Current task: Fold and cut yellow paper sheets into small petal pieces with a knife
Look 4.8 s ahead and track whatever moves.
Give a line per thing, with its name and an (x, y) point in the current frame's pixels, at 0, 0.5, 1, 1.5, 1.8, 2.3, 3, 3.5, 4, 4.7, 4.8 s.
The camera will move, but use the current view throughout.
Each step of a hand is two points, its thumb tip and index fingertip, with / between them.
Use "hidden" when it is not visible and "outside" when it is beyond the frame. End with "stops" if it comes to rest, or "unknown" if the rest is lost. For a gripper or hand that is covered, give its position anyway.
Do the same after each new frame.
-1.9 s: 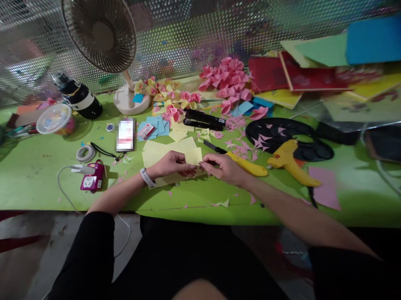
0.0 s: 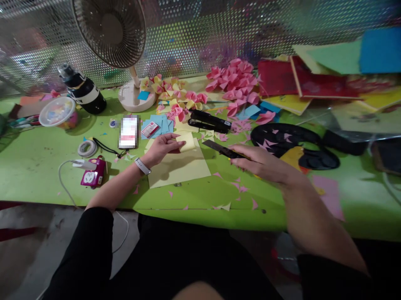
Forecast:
yellow and black utility knife: (236, 155) (229, 157) (230, 161) (230, 163) (226, 163) (217, 167) (236, 156) (241, 154) (244, 153) (256, 160) (256, 160)
small folded yellow paper: (186, 142) (189, 145) (193, 150) (194, 152) (195, 153) (197, 153) (178, 133) (182, 132) stops
wide yellow paper piece: (163, 146) (163, 146) (163, 146) (163, 146) (163, 146) (163, 146) (163, 146) (163, 146) (163, 146) (175, 150) (176, 151)
left hand: (184, 143)/(180, 139) (186, 146)/(183, 142) (192, 151)/(188, 152) (193, 151)/(189, 154) (193, 150)/(189, 154) (194, 151)/(190, 155) (173, 133)/(171, 129) (179, 132)/(174, 128) (179, 130)/(172, 126) (166, 133)/(166, 134) (172, 140)/(171, 143)
right hand: (228, 158)/(224, 156) (220, 157)/(222, 162) (215, 161)/(216, 164) (214, 164)/(214, 167) (211, 164)/(212, 168) (206, 170)/(205, 172) (223, 156)/(227, 158) (223, 155)/(227, 159) (226, 153)/(230, 154) (196, 157)/(191, 158) (196, 155)/(192, 158)

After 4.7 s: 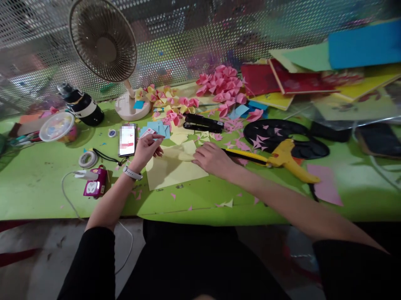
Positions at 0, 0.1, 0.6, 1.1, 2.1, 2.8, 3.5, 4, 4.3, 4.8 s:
wide yellow paper piece: (174, 152) (175, 153) (180, 139) (193, 144) (201, 160) (202, 164) (201, 166) (207, 160) (207, 158) (204, 150)
left hand: (164, 138)/(164, 139) (171, 144)/(170, 147) (180, 136)/(179, 141) (187, 142)/(182, 144) (200, 155)/(192, 168) (202, 159)/(191, 170) (202, 160)/(193, 170) (211, 177)/(207, 175) (212, 176)/(205, 177) (206, 168)/(200, 174)
right hand: (195, 159)/(190, 160) (195, 157)/(191, 160) (201, 161)/(194, 155) (200, 159)/(204, 165) (207, 147)/(207, 150) (203, 155)/(195, 145) (203, 154)/(202, 154) (206, 151)/(207, 153) (208, 149)/(211, 151) (205, 154)/(211, 159)

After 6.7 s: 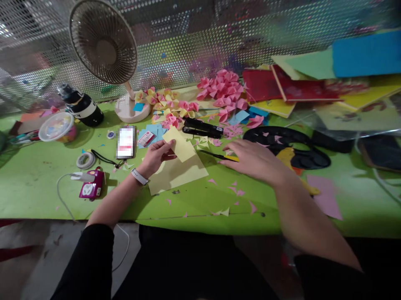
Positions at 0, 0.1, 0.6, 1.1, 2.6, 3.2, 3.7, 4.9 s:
yellow and black utility knife: (229, 157) (229, 158) (223, 149) (219, 159) (220, 165) (214, 168) (212, 172) (231, 161)
wide yellow paper piece: (180, 144) (178, 143) (175, 144) (179, 147) (185, 153) (184, 152) (183, 150) (191, 156)
left hand: (175, 142)/(170, 149) (173, 141)/(168, 148) (172, 142)/(167, 149) (176, 146)/(172, 152) (181, 148)/(175, 156) (181, 148)/(174, 156) (178, 145)/(172, 154) (188, 151)/(181, 167)
right hand: (219, 162)/(222, 154) (224, 163)/(228, 159) (224, 153)/(214, 146) (217, 162)/(210, 156) (212, 168)/(203, 161) (210, 171)/(201, 165) (212, 175)/(205, 171) (203, 167)/(193, 163)

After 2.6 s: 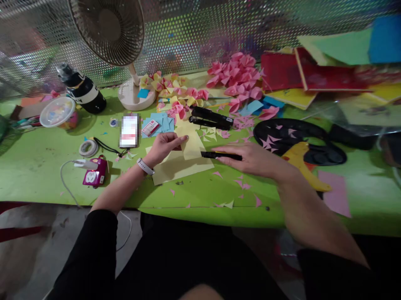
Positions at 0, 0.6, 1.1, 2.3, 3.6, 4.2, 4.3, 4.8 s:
yellow and black utility knife: (231, 156) (224, 159) (222, 163) (246, 150) stops
wide yellow paper piece: (191, 142) (191, 142) (189, 140) (198, 146) (202, 157) stops
left hand: (188, 137)/(180, 146) (188, 137)/(180, 146) (185, 134)/(177, 144) (195, 141)/(186, 158) (207, 164)/(207, 164) stops
right hand: (218, 159)/(208, 152) (216, 162)/(207, 156) (218, 167)/(210, 162) (209, 158)/(199, 154) (206, 153)/(206, 156) stops

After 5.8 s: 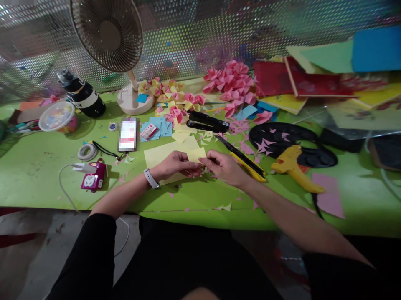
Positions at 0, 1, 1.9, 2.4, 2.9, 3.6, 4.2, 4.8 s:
yellow and black utility knife: (241, 157) (241, 157) (241, 157) (237, 158) (229, 149) (220, 152) (222, 156) (222, 157)
wide yellow paper piece: (197, 156) (197, 152) (190, 147) (181, 140) (180, 141) (183, 143) (187, 146) (189, 147)
left hand: (203, 167)/(198, 169) (197, 164)/(192, 168) (187, 144)/(185, 149) (179, 138)/(176, 142) (179, 140)/(175, 143) (182, 143)/(180, 146) (185, 144)/(183, 149) (186, 144)/(183, 149)
right hand: (198, 161)/(208, 168) (209, 161)/(210, 163) (211, 154)/(215, 155) (231, 155)/(238, 157) (225, 149)/(216, 138) (219, 153)/(209, 143) (217, 156)/(204, 147) (216, 158)/(204, 151)

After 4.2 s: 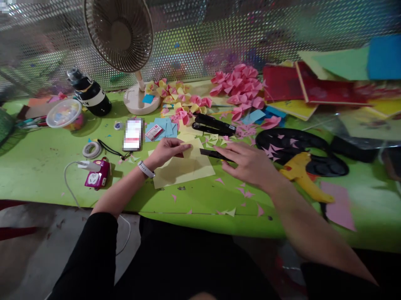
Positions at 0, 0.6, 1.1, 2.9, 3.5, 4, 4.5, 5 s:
yellow and black utility knife: (230, 159) (229, 161) (227, 166) hidden (247, 164) stops
wide yellow paper piece: (193, 148) (195, 149) (196, 149) (187, 133) stops
narrow yellow paper strip: hidden hidden hidden (185, 154) (185, 153) (195, 152) stops
left hand: (192, 145)/(189, 151) (192, 145)/(189, 150) (195, 147)/(192, 153) (183, 136)/(185, 136) (178, 138)/(174, 144) (189, 146)/(187, 161) (196, 157)/(193, 159) (200, 163)/(202, 165)
right hand: (223, 159)/(210, 150) (222, 161)/(210, 153) (217, 165)/(206, 156) unknown

